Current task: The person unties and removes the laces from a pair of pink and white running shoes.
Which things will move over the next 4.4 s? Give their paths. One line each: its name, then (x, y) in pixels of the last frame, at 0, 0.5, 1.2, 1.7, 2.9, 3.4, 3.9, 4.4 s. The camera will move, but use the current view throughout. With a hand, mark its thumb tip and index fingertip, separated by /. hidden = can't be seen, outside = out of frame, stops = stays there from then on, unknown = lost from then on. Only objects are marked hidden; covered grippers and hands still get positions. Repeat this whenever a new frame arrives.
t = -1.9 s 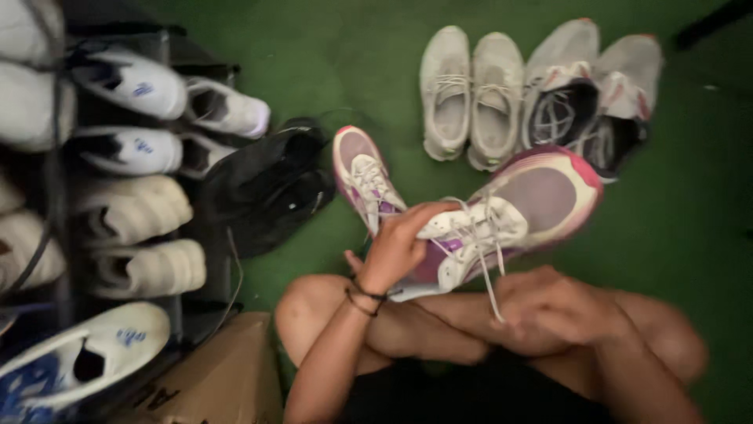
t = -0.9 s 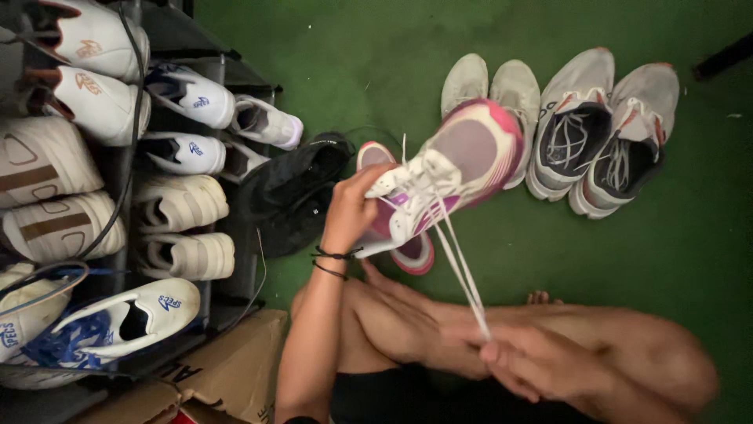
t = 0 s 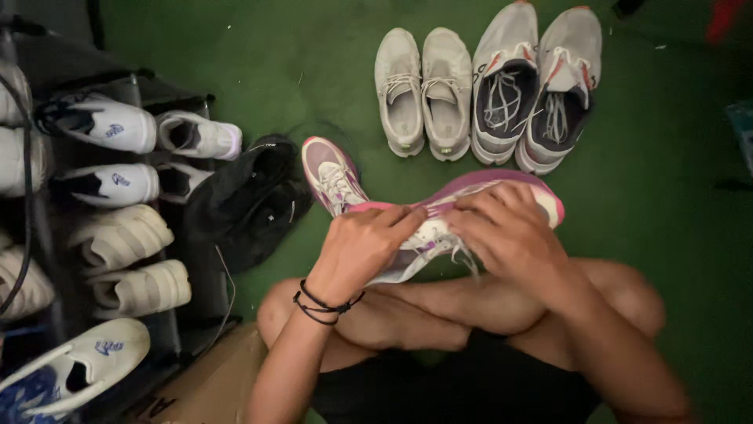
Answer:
pink and white running shoe: (445, 221) (439, 236) (436, 221) (448, 218) (424, 179) (382, 137) (418, 166) (414, 181)
white shoelace: (447, 245) (436, 248) (435, 211) (449, 212) (424, 175) (374, 135) (393, 151) (373, 153)
left hand: (404, 229)/(424, 222) (398, 236)/(423, 234) (396, 258)/(414, 207) (413, 266)/(426, 222) (397, 216)/(406, 180) (363, 184)/(346, 145) (383, 167)/(375, 149) (343, 158)/(358, 165)
right hand: (454, 234)/(445, 224) (451, 239)/(444, 234) (451, 241)/(442, 229) (448, 225)/(449, 218) (442, 185)/(437, 170) (397, 209)/(426, 151) (463, 216)/(465, 188) (456, 220)/(453, 198)

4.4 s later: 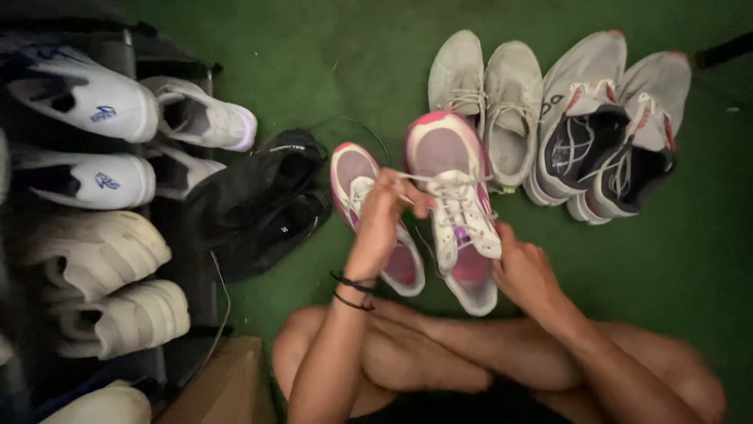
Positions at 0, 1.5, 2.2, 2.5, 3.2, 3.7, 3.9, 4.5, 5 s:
pink and white running shoe: (455, 210) (460, 219) (463, 215) (458, 219) (434, 231) (440, 225) (440, 229) (437, 248) (430, 229)
white shoelace: (438, 188) (465, 218) (468, 220) (461, 223) (432, 228) (379, 214) (339, 201) (503, 213) (456, 216)
left hand: (403, 191)/(417, 200) (455, 243)/(442, 220) (461, 230)/(461, 214) (464, 221)/(453, 221) (436, 223)/(424, 229) (326, 204)/(339, 214) (207, 190)/(194, 236) (509, 167)/(502, 147) (433, 227)/(435, 221)
right hand: (499, 264)/(497, 237) (522, 282)/(515, 251) (521, 279)/(519, 247) (507, 284)/(510, 250) (495, 282)/(485, 255) (501, 270)/(493, 254) (497, 272)/(495, 249) (489, 283)/(486, 275) (480, 287)/(479, 265)

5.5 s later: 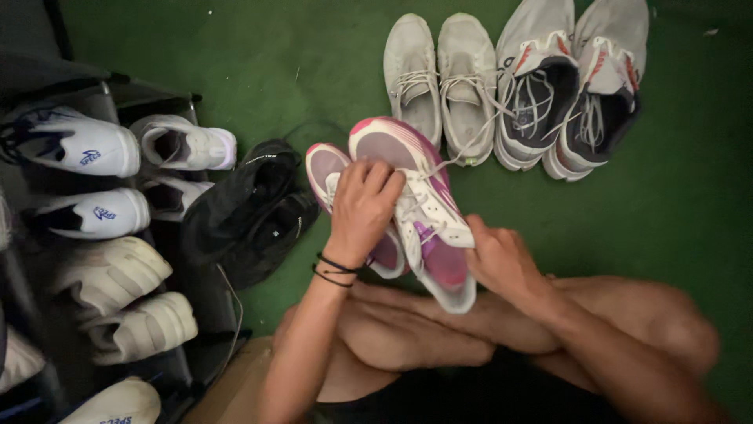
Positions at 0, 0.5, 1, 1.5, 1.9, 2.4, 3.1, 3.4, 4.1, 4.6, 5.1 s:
pink and white running shoe: (418, 206) (408, 202) (403, 211) (398, 212) (415, 201) (405, 198) (417, 207) (436, 192) (439, 200) stops
white shoelace: (414, 188) (405, 202) (353, 207) (307, 221) (299, 230) (392, 198) (400, 204) (426, 207) stops
left hand: (399, 185)/(399, 188) (390, 204)/(388, 207) (290, 233)/(285, 230) (128, 288)/(129, 282) (191, 269)/(208, 286) (404, 214)/(398, 202) (418, 214)/(415, 206) (438, 222)/(435, 217) stops
right hand: (469, 254)/(469, 233) (473, 247)/(470, 229) (469, 248)/(462, 228) (471, 245)/(454, 229) (486, 240)/(478, 215) (462, 260)/(463, 234) (437, 251)/(440, 221) (449, 228)/(443, 214) (445, 211)/(447, 206) (452, 208)/(448, 204) (446, 207)/(455, 200)

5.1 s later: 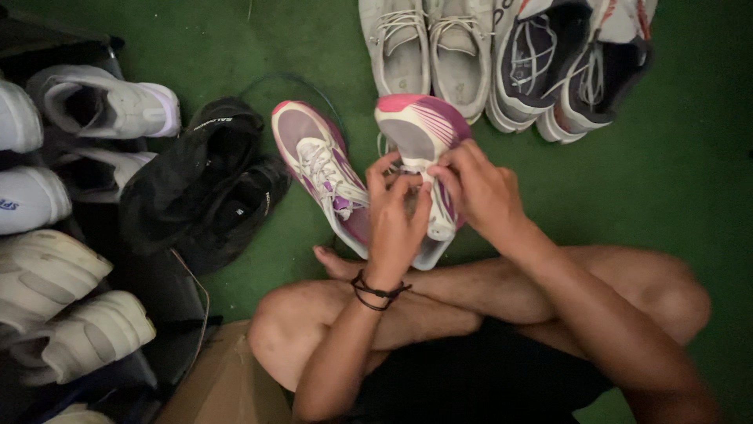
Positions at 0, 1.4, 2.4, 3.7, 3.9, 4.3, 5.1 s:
pink and white running shoe: (424, 174) (405, 184) (407, 184) (406, 195) (407, 196) (407, 193) (403, 198)
white shoelace: (414, 174) (399, 178) (405, 177) (402, 177) (407, 179) (399, 175) (394, 177)
left hand: (430, 194)/(422, 190) (404, 185)/(389, 180) (401, 174)/(411, 170) (398, 162)/(397, 154) (403, 174)/(399, 165) (379, 177)/(393, 170) (396, 163)/(392, 161)
right hand: (435, 176)/(445, 168) (425, 210)/(423, 196) (423, 205)/(426, 198) (421, 196)/(423, 192) (425, 192)/(425, 192) (428, 194)/(426, 193) (424, 214)/(420, 217)

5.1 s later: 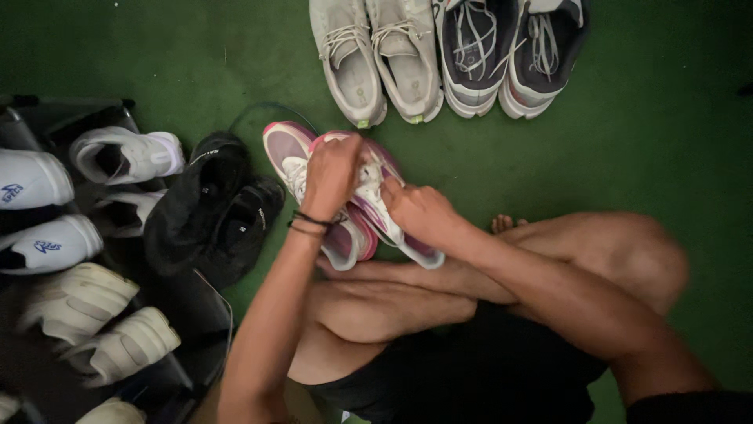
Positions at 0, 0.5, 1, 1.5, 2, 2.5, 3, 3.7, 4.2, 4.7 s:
pink and white running shoe: (376, 194) (375, 193) (372, 238) (396, 258) (387, 259) (377, 258) (361, 230) (365, 228) (335, 227) (320, 219)
white shoelace: (368, 177) (275, 184) (301, 222) (372, 242) (373, 240) (359, 241) (366, 220) (382, 252) (377, 315) (364, 325)
left hand: (368, 163)/(364, 162) (171, 112)/(182, 113) (276, 262)/(260, 251) (377, 275)/(363, 271) (365, 271)/(357, 272) (356, 270)/(331, 260) (329, 212)/(302, 197) (342, 205)/(309, 193) (292, 208)/(283, 213) (277, 197)/(255, 199)
right hand: (398, 207)/(397, 210) (400, 197)/(399, 197) (416, 226)/(399, 221) (426, 241)/(413, 239) (419, 240)/(409, 238) (402, 238)/(391, 233) (409, 240)/(391, 231) (419, 332)/(414, 316) (424, 394)/(388, 359) (474, 317)/(472, 304)

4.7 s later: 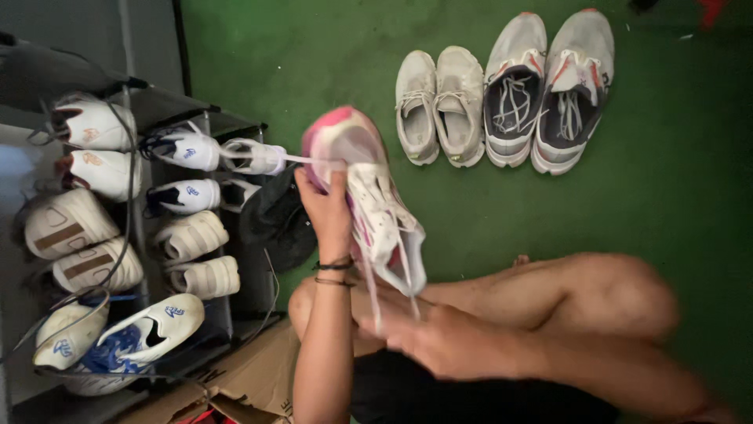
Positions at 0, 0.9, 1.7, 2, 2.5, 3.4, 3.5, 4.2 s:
pink and white running shoe: (365, 200) (341, 187) (432, 223) (434, 222) (437, 228) (436, 228) (421, 226) (437, 239)
white shoelace: (374, 271) (369, 284) (451, 237) (453, 239) (458, 240) (445, 221) (438, 221) (448, 250)
left hand: (341, 176)/(327, 177) (309, 167)/(298, 179) (428, 225)/(381, 220) (432, 220)/(384, 215) (434, 226)/(390, 221) (423, 215)/(388, 215) (403, 213)/(371, 215) (417, 224)/(399, 187)
right hand: (459, 285)/(461, 279) (419, 382)/(385, 361) (457, 234)/(452, 216) (460, 231)/(455, 219) (455, 242)/(456, 237) (443, 231)/(437, 231) (441, 238)/(426, 224) (452, 225)/(478, 153)

